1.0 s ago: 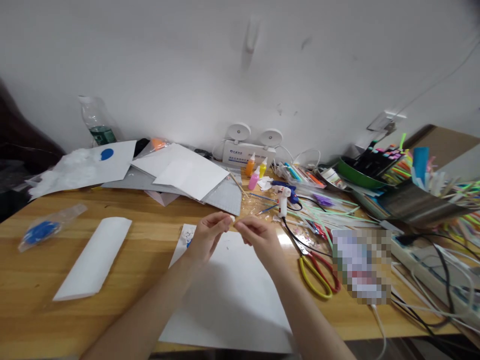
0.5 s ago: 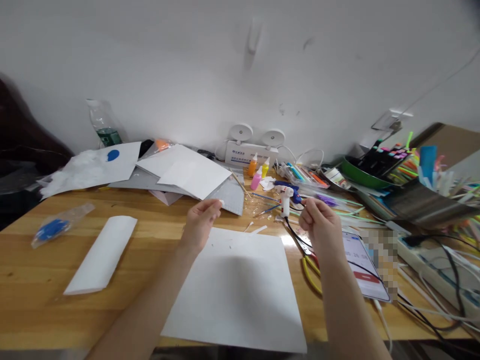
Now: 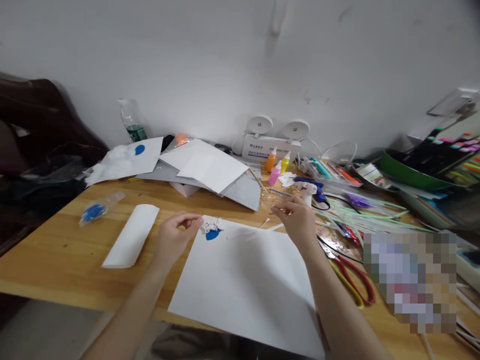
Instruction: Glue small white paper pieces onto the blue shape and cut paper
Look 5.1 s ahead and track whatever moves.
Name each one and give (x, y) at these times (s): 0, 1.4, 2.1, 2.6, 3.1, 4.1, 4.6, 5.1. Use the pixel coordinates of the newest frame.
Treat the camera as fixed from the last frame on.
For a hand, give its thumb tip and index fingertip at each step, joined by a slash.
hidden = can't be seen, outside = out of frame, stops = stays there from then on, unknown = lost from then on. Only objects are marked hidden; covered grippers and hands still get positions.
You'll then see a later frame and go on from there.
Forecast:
small rolled white paper piece: (203, 220) (212, 229) (210, 226) (211, 226) stops
left hand: (203, 220)/(202, 220) (211, 230)/(210, 234) (211, 226)/(208, 227) (213, 229)/(209, 227) (215, 230)/(215, 230) (212, 227)/(213, 230) (213, 227)/(214, 230) (211, 223)/(210, 225)
right hand: (273, 206)/(274, 209) (278, 213)/(281, 218) stops

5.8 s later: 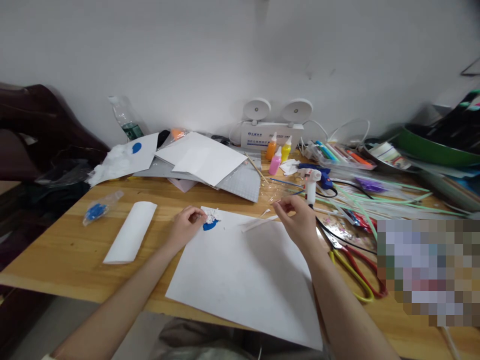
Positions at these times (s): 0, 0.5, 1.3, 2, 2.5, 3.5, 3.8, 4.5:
left hand: (207, 216)/(206, 217) (209, 211)/(209, 212) (279, 282)/(280, 280) (235, 250)/(237, 253) (210, 212)/(233, 214) (235, 215)/(261, 215) (219, 211)/(241, 208) (202, 219)/(214, 213)
right hand: (276, 204)/(278, 208) (272, 207)/(271, 210) (315, 264)/(311, 264) (380, 249)/(374, 246) (305, 239)/(298, 239) (247, 231)/(237, 233) (308, 217)/(301, 216) (327, 214)/(322, 213)

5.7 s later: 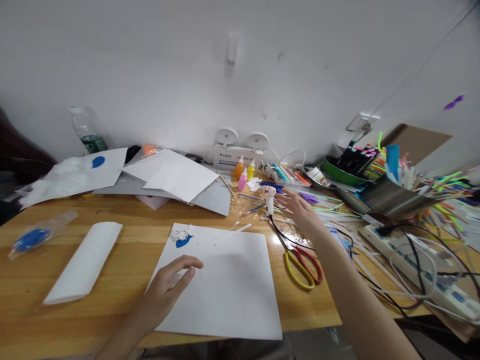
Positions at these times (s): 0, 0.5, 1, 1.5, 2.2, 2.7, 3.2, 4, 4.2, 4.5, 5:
narrow white paper strip: (245, 228) (245, 228) (245, 228) (245, 228) (245, 228) (245, 228) (226, 236) (230, 218) (228, 230) (230, 229) (229, 226)
left hand: (194, 268)/(202, 267) (238, 236)/(242, 230) (251, 213)/(245, 217) (257, 175)/(253, 186) (261, 169)/(262, 168) (234, 239)/(237, 239) (214, 276)/(221, 270) (230, 215)/(232, 220) (236, 232)/(239, 234) (235, 234)/(241, 234) (227, 227)/(232, 230)
right hand: (293, 194)/(280, 189) (303, 193)/(271, 192) (315, 205)/(291, 203) (312, 237)/(305, 228) (320, 266)/(308, 257) (246, 244)/(244, 242) (226, 240)/(225, 243) (235, 219)/(232, 213) (230, 230)/(228, 227) (232, 228)/(233, 232) (235, 226)/(232, 222)

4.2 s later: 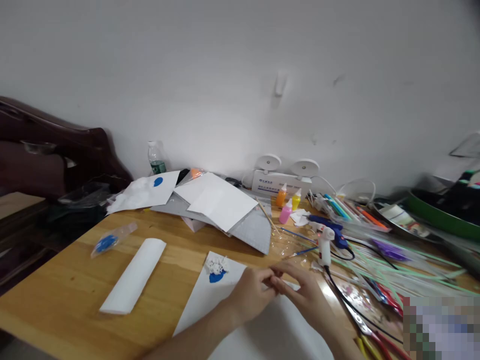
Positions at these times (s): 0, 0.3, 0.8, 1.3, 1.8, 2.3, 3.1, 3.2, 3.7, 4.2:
left hand: (283, 283)/(286, 285) (283, 285)/(289, 287) (272, 273)/(278, 278) (274, 273)/(277, 278) (273, 273)/(277, 278) (270, 269)/(273, 274) (275, 274)/(283, 272) (275, 274)/(283, 272) (272, 269)/(276, 271) (275, 273)/(282, 271)
right hand: (276, 278)/(272, 272) (278, 276)/(278, 280) (282, 273)/(278, 265) (278, 275)/(277, 276) (281, 273)/(280, 277) (280, 274)/(280, 278) (281, 272)/(281, 273) (281, 272)/(281, 274) (280, 276)/(280, 280) (281, 273)/(282, 276)

